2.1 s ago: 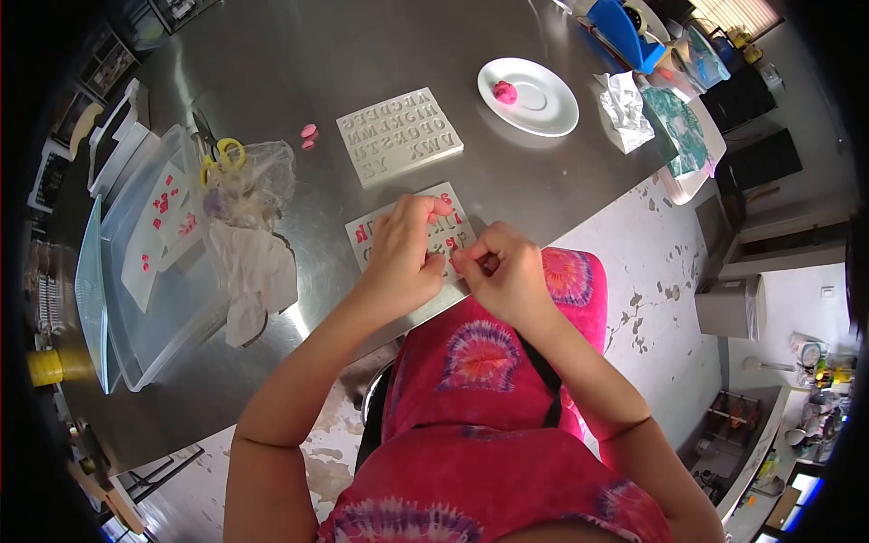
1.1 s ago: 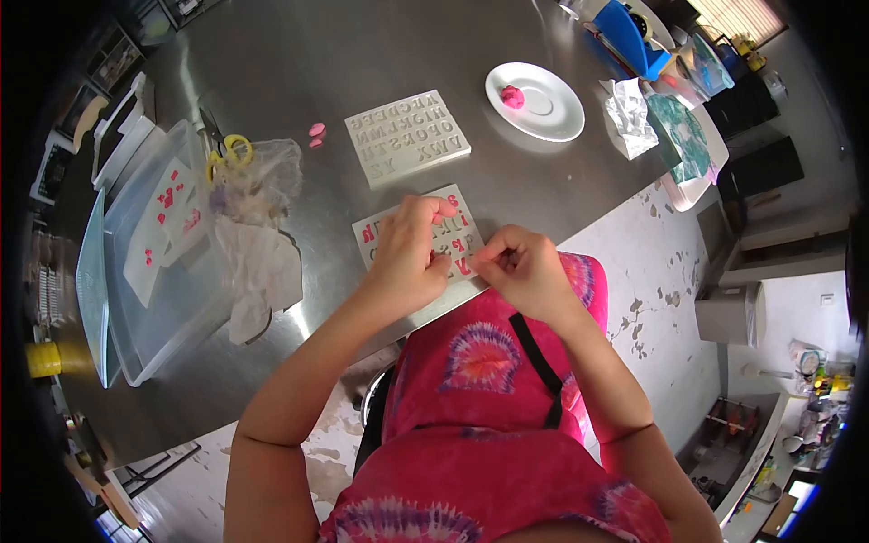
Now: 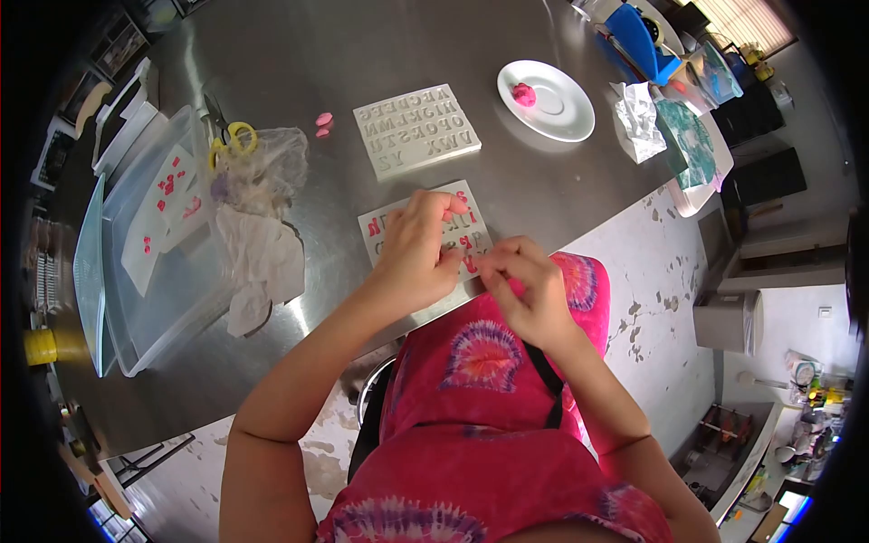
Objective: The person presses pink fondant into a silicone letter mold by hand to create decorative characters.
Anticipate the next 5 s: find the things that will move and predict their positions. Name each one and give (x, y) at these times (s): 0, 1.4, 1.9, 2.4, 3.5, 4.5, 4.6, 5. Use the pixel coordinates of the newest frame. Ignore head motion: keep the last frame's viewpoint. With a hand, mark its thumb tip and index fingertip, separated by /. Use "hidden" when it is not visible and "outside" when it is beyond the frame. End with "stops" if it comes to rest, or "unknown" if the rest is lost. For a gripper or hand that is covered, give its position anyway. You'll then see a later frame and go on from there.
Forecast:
right hand: (486, 272)/(481, 263) (482, 266)/(489, 266) (484, 262)/(493, 265) (474, 261)/(487, 265) (471, 253)/(484, 259) (506, 253)/(508, 237) (500, 267)/(498, 251) (492, 268)/(488, 251)

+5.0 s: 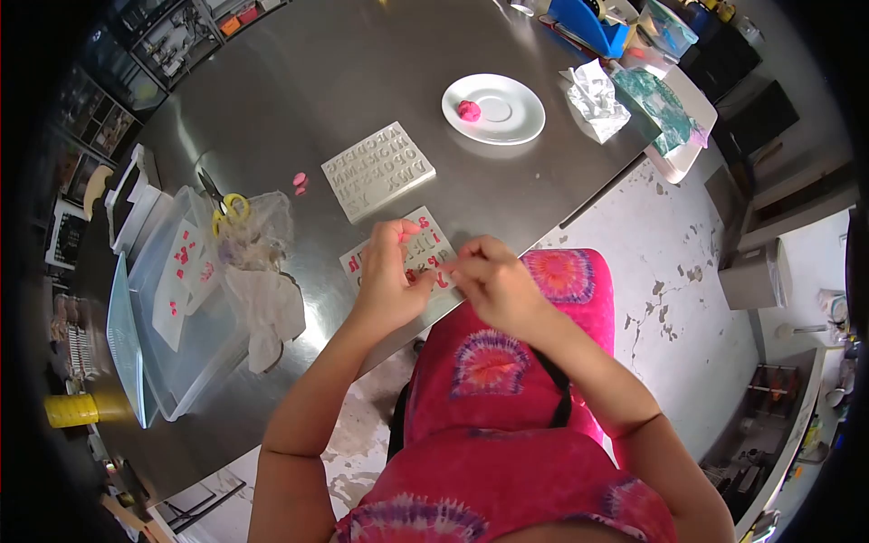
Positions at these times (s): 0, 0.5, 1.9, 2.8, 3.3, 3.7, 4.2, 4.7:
small pink fondant ball: (405, 236) (411, 238) hidden hidden (408, 238) (393, 232) (367, 223) (384, 226)
left hand: (426, 269)/(413, 228) (434, 279)/(421, 233) (430, 282)/(424, 237) (431, 281)/(428, 236) (413, 276)/(414, 230) (408, 272)/(402, 222) (374, 223)/(372, 201) (372, 219)/(370, 184)
right hand: (458, 279)/(450, 265) (456, 272)/(464, 268) (454, 280)/(458, 277) (451, 276)/(458, 279) (452, 282)/(460, 280) (446, 280)/(454, 280) (465, 269)/(466, 256) (382, 230)/(376, 214)

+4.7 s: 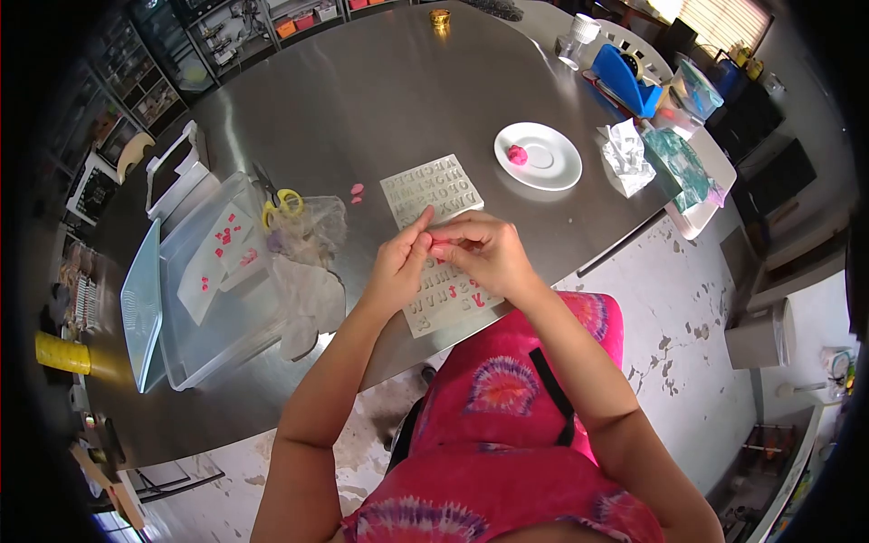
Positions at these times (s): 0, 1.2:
small pink fondant ball: (439, 243) (495, 231)
left hand: (430, 235)/(430, 205) (447, 257)/(456, 235)
right hand: (439, 246)/(436, 231) (492, 260)/(486, 247)

